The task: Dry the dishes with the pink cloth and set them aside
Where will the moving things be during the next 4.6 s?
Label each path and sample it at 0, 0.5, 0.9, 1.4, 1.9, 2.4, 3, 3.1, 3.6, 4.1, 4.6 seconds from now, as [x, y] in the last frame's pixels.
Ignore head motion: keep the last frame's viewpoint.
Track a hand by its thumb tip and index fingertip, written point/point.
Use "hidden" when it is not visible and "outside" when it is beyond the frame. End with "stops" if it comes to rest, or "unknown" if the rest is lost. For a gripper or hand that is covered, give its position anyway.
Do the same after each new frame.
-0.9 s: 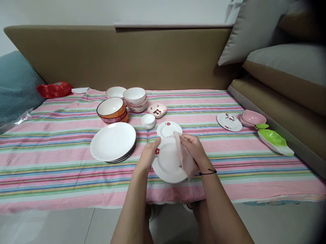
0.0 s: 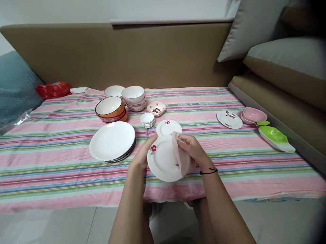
white plate with red flowers: [168, 159] [164, 131] [169, 161] [161, 137] [171, 167] [162, 144] [165, 135] [164, 135] [165, 159] [164, 132] [166, 144]
pink cloth: [181, 155] [175, 148] [182, 155] [178, 152] [180, 157] [177, 152] [175, 149] [174, 147] [180, 157] [173, 146] [177, 150]
left hand: [158, 133]/[166, 136] [158, 132]/[156, 125] [165, 139]/[168, 147] [146, 129]/[153, 128] [165, 143]/[169, 151] [148, 131]/[155, 131] [151, 131]/[156, 128] [155, 134]/[153, 127] [158, 141]/[161, 141] [152, 128]/[158, 124] [159, 134]/[163, 136]
right hand: [175, 140]/[180, 146] [175, 134]/[176, 136] [176, 136]/[182, 143] [176, 136]/[176, 138] [173, 141]/[179, 148] [173, 140]/[171, 139] [178, 134]/[178, 136] [176, 135]/[177, 137] [173, 140]/[173, 144] [178, 132]/[177, 135] [178, 134]/[179, 140]

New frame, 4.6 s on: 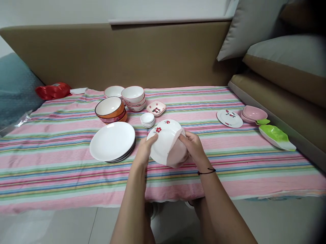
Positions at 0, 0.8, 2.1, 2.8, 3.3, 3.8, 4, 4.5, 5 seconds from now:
white plate with red flowers: [166, 144] [166, 139] hidden [168, 160] [168, 179] [170, 179] [168, 177] [171, 178] [174, 177]
pink cloth: [177, 150] [180, 135] [173, 149] [177, 147] [173, 168] [183, 163] [174, 171] [180, 169] [183, 161]
right hand: [178, 134]/[179, 140] [178, 133]/[175, 123] [164, 163]/[159, 162] [166, 166]/[166, 152] [162, 205]/[161, 206] [173, 189]/[172, 188] [166, 202]/[166, 206] [178, 195]/[177, 203] [178, 178]/[175, 170]

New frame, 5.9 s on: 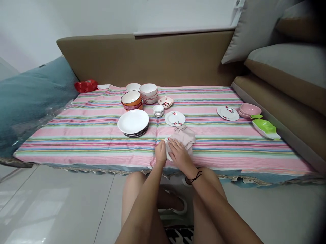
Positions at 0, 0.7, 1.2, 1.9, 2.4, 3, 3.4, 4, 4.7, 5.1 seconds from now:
pink cloth: [182, 139] [184, 139] [182, 143] [184, 141] [187, 138] [182, 141] [183, 139] [184, 141] [189, 141] [183, 141]
right hand: [170, 151]/[167, 143] [168, 153]/[171, 141] [167, 169]/[169, 155] [173, 166]/[170, 157] [174, 154]/[176, 144] [178, 155]/[169, 152] [170, 152]/[169, 141] [174, 160]/[167, 154] [180, 157]/[178, 158] [170, 152]/[166, 142]

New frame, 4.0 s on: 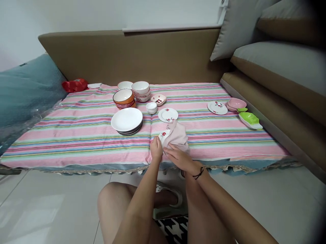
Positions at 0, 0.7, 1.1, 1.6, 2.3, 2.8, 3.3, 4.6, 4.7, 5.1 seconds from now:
right hand: [168, 154]/[161, 149] [174, 151]/[171, 152] [164, 147]/[159, 138] [174, 154]/[171, 150] [173, 152]/[170, 144] [175, 140]/[167, 138] [169, 152]/[168, 141] [163, 147]/[164, 137] [166, 146]/[169, 136] [166, 156]/[170, 148]

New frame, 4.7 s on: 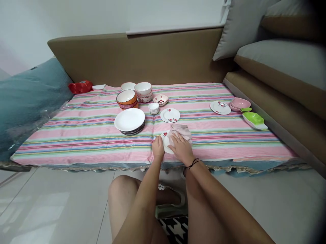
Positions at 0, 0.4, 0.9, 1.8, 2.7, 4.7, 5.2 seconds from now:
pink cloth: [181, 134] [182, 136] [177, 137] [176, 135] [179, 135] [174, 137] [178, 133]
left hand: [159, 137]/[164, 140] [159, 137]/[163, 140] [159, 137]/[163, 141] [159, 138]/[163, 142] [159, 138]/[164, 140] [159, 130]/[162, 137] unknown
right hand: [168, 146]/[171, 136] [169, 155]/[172, 148] [162, 149]/[165, 137] [167, 142]/[163, 142] [168, 140]/[169, 130] [167, 144]/[163, 139] [163, 137]/[161, 126]

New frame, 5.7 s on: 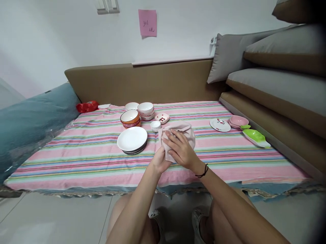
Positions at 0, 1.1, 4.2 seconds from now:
pink cloth: [178, 140] [163, 148] [176, 156]
left hand: [168, 140]/[177, 140] [151, 143]/[155, 139] [161, 140]/[172, 134]
right hand: [169, 152]/[161, 140] [176, 137]/[175, 140] [166, 145]/[165, 131]

